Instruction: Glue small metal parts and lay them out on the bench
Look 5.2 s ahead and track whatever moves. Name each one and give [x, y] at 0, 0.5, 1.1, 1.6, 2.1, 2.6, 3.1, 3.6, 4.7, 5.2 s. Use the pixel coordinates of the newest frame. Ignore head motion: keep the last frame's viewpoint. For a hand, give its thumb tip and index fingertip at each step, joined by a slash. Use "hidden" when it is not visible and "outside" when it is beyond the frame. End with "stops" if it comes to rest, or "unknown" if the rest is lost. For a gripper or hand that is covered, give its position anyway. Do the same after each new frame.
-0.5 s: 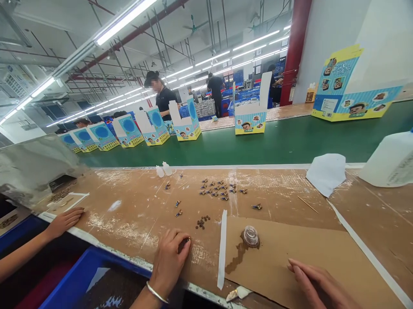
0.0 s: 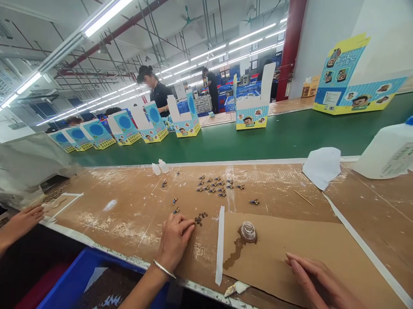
small painted metal figurine: hidden hidden [186, 235] [186, 235] [186, 235] [187, 235] [187, 237] [187, 235] [254, 223] [256, 223]
left hand: [192, 225]/[196, 224] [201, 245]/[204, 247] [198, 261]/[203, 253] [198, 258]/[203, 249] [198, 261]/[204, 253] [186, 238]/[187, 233] [186, 243]/[187, 235] [183, 246]/[189, 241] [251, 220]/[252, 223] [253, 221]/[254, 225]

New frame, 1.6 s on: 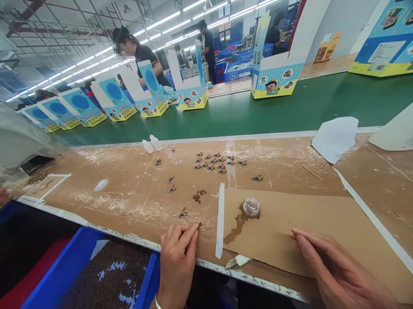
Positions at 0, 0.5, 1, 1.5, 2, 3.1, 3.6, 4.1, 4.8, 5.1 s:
small painted metal figurine: [183, 213] [183, 213] [184, 212] [184, 215] [184, 214] [259, 200] [261, 199] [257, 199] [200, 222] [200, 222]
left hand: [196, 234]/[201, 226] [197, 237]/[202, 229] [183, 215]/[184, 210] [183, 220]/[184, 213] [180, 224]/[187, 218] [256, 197]/[256, 200] [258, 197]/[258, 201] [255, 201]/[253, 203] [200, 223]/[195, 224] [200, 222]/[195, 223]
right hand: [302, 245]/[295, 235] [302, 245]/[296, 235] [301, 244]/[295, 236] [305, 248]/[297, 237] [304, 246]/[298, 236] [331, 247]/[326, 238] [333, 251]/[328, 242] [333, 249]/[327, 241] [333, 253]/[316, 242] [328, 251]/[314, 240]

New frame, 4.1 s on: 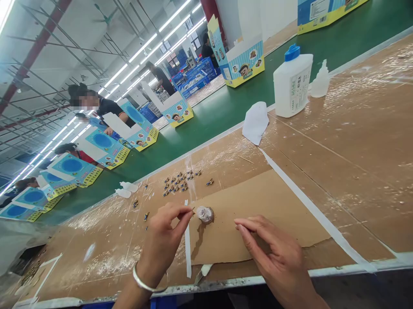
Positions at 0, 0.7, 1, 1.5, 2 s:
small painted metal figurine: [194, 210] [171, 250] stops
left hand: [192, 213]/[194, 215] [170, 251]/[170, 254] stops

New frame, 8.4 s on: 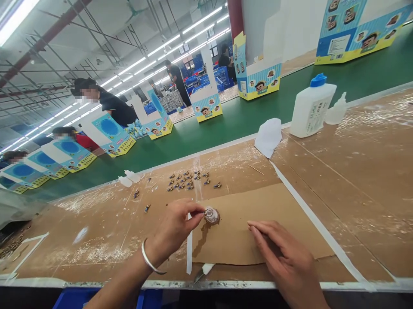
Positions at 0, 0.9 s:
left hand: [202, 212]/[206, 214] [209, 206]/[212, 213]

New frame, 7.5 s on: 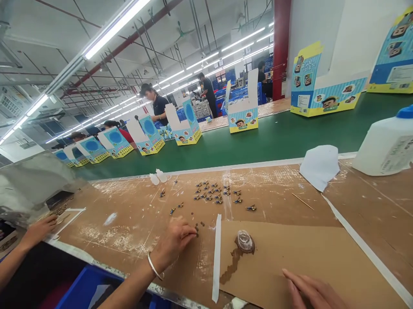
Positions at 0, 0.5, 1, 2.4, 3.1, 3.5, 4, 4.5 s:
small painted metal figurine: [181, 205] [181, 205] [181, 205] [183, 204] [243, 231] [257, 235] stops
tiny brown cap piece: [197, 234] [198, 246] [199, 260] [199, 260] [199, 260] hidden hidden hidden
left hand: [194, 234]/[198, 236] [196, 244]/[198, 250] [192, 267]/[198, 265] [185, 204]/[184, 202] [232, 230]/[234, 231] [246, 231]/[248, 235] [247, 232]/[248, 235] [244, 234]/[246, 237]

